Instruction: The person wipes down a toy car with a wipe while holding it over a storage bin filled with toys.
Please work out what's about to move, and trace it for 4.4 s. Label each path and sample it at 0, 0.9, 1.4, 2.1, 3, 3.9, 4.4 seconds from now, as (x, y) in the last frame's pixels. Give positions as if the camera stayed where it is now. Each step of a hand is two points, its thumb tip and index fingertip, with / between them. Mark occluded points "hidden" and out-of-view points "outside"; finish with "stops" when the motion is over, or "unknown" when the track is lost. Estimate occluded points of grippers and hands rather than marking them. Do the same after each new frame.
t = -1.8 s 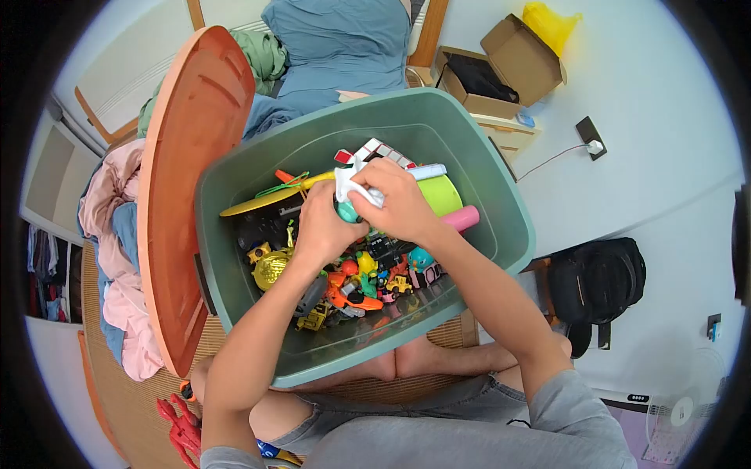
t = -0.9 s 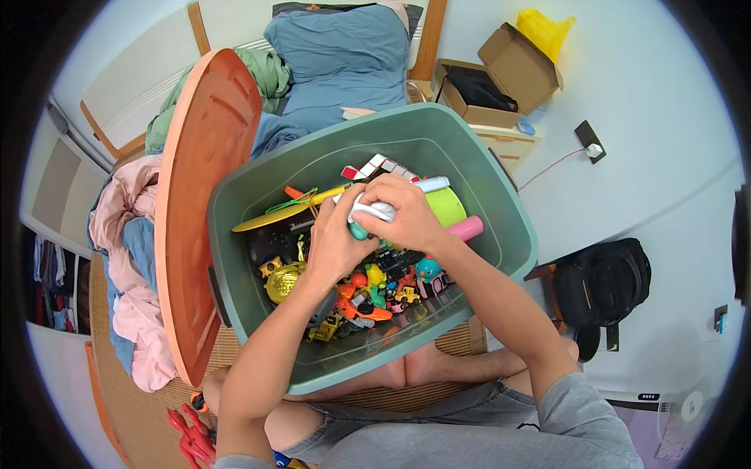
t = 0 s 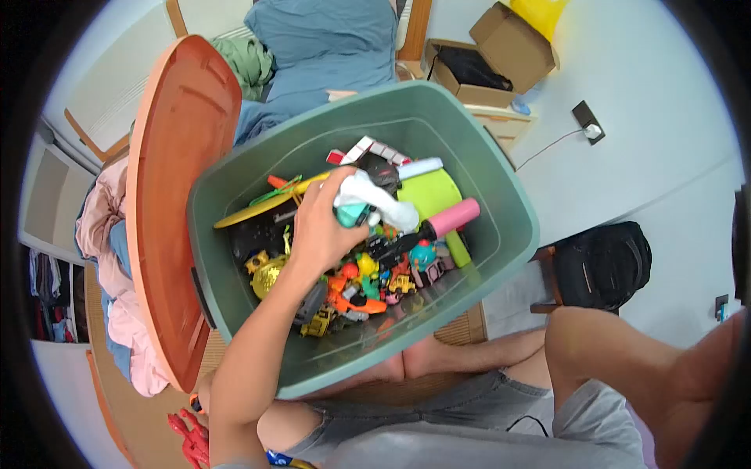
teal toy car: (352, 212) (353, 212) (335, 207) (343, 211) (349, 212) (353, 212) (341, 209)
white wipe: (375, 197) (379, 198) (351, 185) (344, 192) (367, 198) (369, 202) (346, 189)
left hand: (361, 223)/(353, 169) (360, 224)/(356, 170) (355, 219)/(343, 164) (360, 222)/(329, 163) (358, 228)/(344, 177) (361, 229)/(345, 176) (354, 223)/(335, 170)
right hand: (395, 299)/(376, 301) (570, 228)/(559, 195) (338, 194)/(333, 173) (337, 205)/(343, 191) (607, 408)/(696, 395) (630, 434)/(665, 451) (338, 187)/(334, 170)

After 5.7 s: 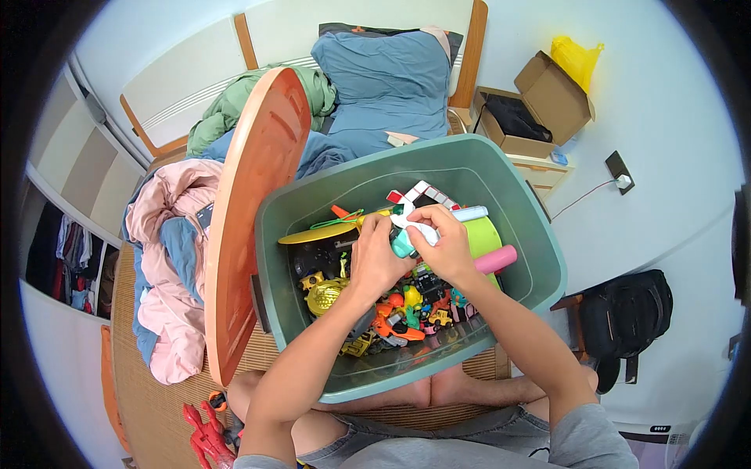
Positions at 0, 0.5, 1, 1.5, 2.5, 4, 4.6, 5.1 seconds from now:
teal toy car: (404, 243) (405, 242) (408, 237) (412, 236) (411, 239) (408, 230) (407, 231) (413, 230)
white wipe: (415, 224) (416, 222) (420, 218) (419, 212) (422, 219) (428, 243) (427, 245) (429, 210)
left hand: (410, 257)/(393, 221) (411, 257)/(396, 219) (409, 259)/(395, 219) (411, 259)/(398, 217) (417, 257)/(398, 216) outside outside/(492, 462) (428, 250)/(400, 206)
right hand: (411, 230)/(413, 218) (412, 227)/(417, 218) (418, 217)/(414, 217) (425, 213)/(415, 210) (416, 219)/(410, 215) (426, 206)/(416, 202) (427, 206)/(418, 200) (427, 210)/(420, 197)

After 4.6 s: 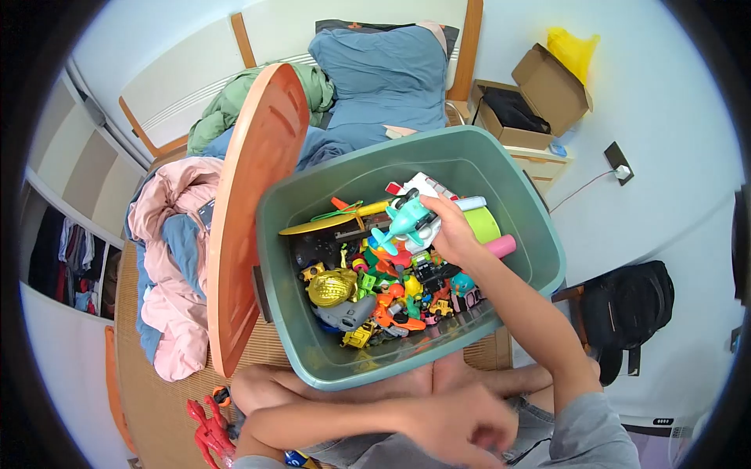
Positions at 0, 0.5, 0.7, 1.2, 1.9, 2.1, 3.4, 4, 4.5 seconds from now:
teal toy car: (405, 220) (411, 220) (408, 214) (407, 215) (403, 213) (389, 207) (386, 210) stops
white wipe: (425, 233) (427, 200) (426, 196) (429, 197) (423, 196) (423, 206) (416, 217) stops
left hand: (489, 466)/(492, 449) (426, 238)/(397, 196) (419, 234)/(392, 192) (418, 228)/(400, 207) (405, 211)/(404, 232) (390, 201)/(396, 227) (396, 213)/(390, 231) stops
right hand: (424, 196)/(416, 190) (424, 199)/(417, 187) (431, 192)/(413, 186) (435, 191)/(418, 182) (427, 196)/(418, 185) (425, 207)/(423, 191) (412, 216)/(412, 203) stops

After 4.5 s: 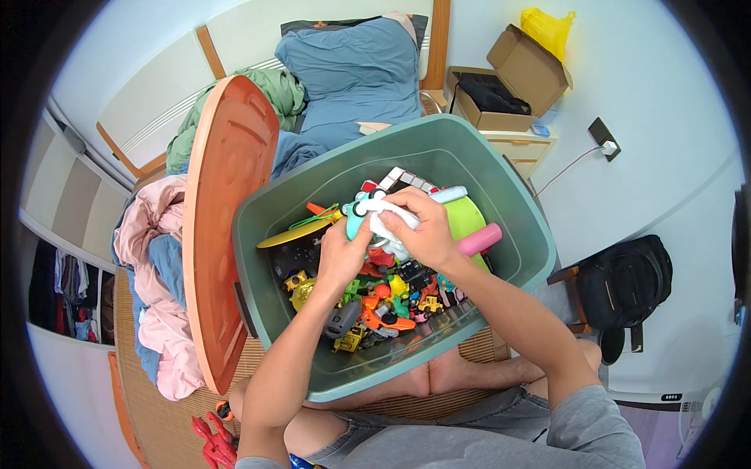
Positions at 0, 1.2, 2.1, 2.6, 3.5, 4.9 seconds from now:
white wipe: (387, 219) (389, 216) (389, 216) (390, 217) (387, 221) (433, 215)
right hand: (384, 216)/(384, 203) (380, 216)/(382, 203) (381, 213)/(384, 199) (384, 217)/(386, 202) (379, 218)/(379, 207) (425, 196)/(431, 182)

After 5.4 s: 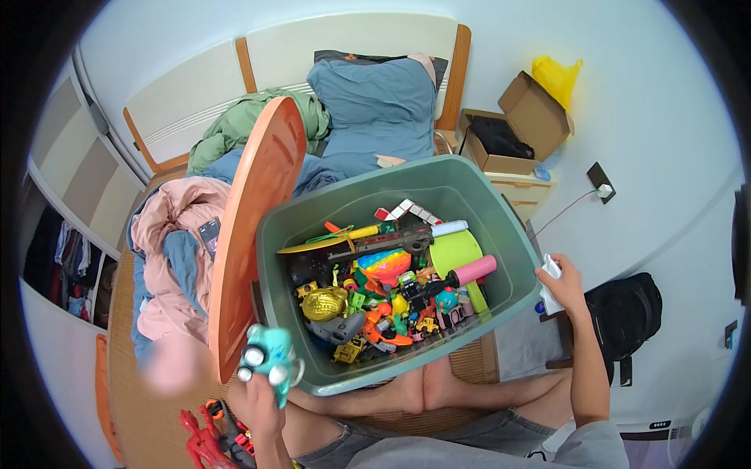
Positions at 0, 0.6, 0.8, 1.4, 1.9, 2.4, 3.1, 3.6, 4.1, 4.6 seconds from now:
teal toy car: (269, 358) (278, 367) (272, 363) (270, 354) (313, 349) (375, 221) (374, 234) (372, 230) (377, 232) (368, 230)
white wipe: (549, 285) (538, 280) (537, 276) (536, 283) (556, 259) (395, 210) (394, 233) (393, 238) (399, 244) (390, 252)
left hand: (255, 373)/(271, 356) (253, 376)/(282, 357) (245, 371)/(277, 353) (247, 363)/(273, 340) (316, 363)/(298, 333) (385, 222)/(380, 231) (385, 233)/(371, 230) (382, 233)/(369, 225) (396, 242)/(384, 233) (386, 228)/(377, 227)
right hand: (540, 270)/(549, 259) (527, 267)/(523, 260) (526, 262)/(523, 256) (526, 271)/(523, 264) (564, 231)/(556, 235) (392, 201)/(398, 188) (393, 216)/(383, 210) (392, 227)/(380, 208) (397, 224)/(384, 208) (390, 228)/(380, 209)

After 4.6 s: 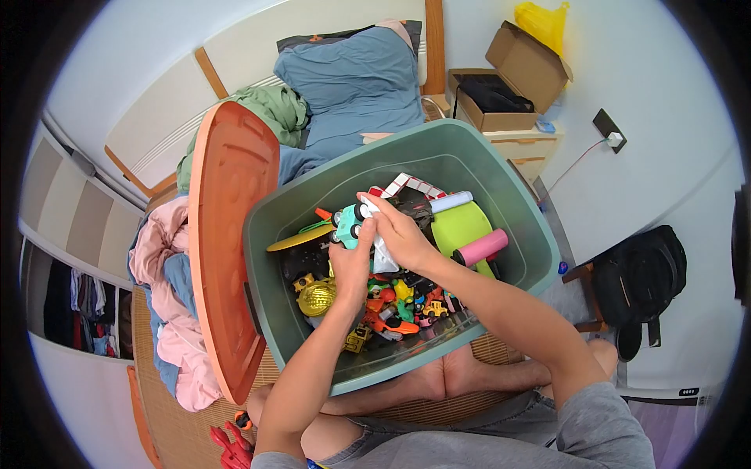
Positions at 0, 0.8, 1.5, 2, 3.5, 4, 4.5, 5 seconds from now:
teal toy car: (352, 224) (355, 222) (356, 222) (365, 223) (369, 229) (363, 227) (380, 233) (372, 221)
white wipe: (381, 244) (385, 242) (385, 241) (393, 239) (391, 225) (385, 220) (393, 206) (405, 218)
left hand: (370, 220)/(364, 218) (372, 221)/(361, 218) (377, 222)/(362, 218) (384, 230)/(365, 221) (381, 246)/(353, 215) (372, 244)/(345, 209) (379, 254)/(372, 210) (381, 239)/(364, 205)
right hand: (377, 217)/(363, 197) (377, 211)/(367, 195) (378, 213)/(367, 196) (385, 210)/(369, 199) (375, 216)/(382, 208) (370, 220)/(371, 211) (385, 203)/(383, 193) (397, 191)/(395, 184)

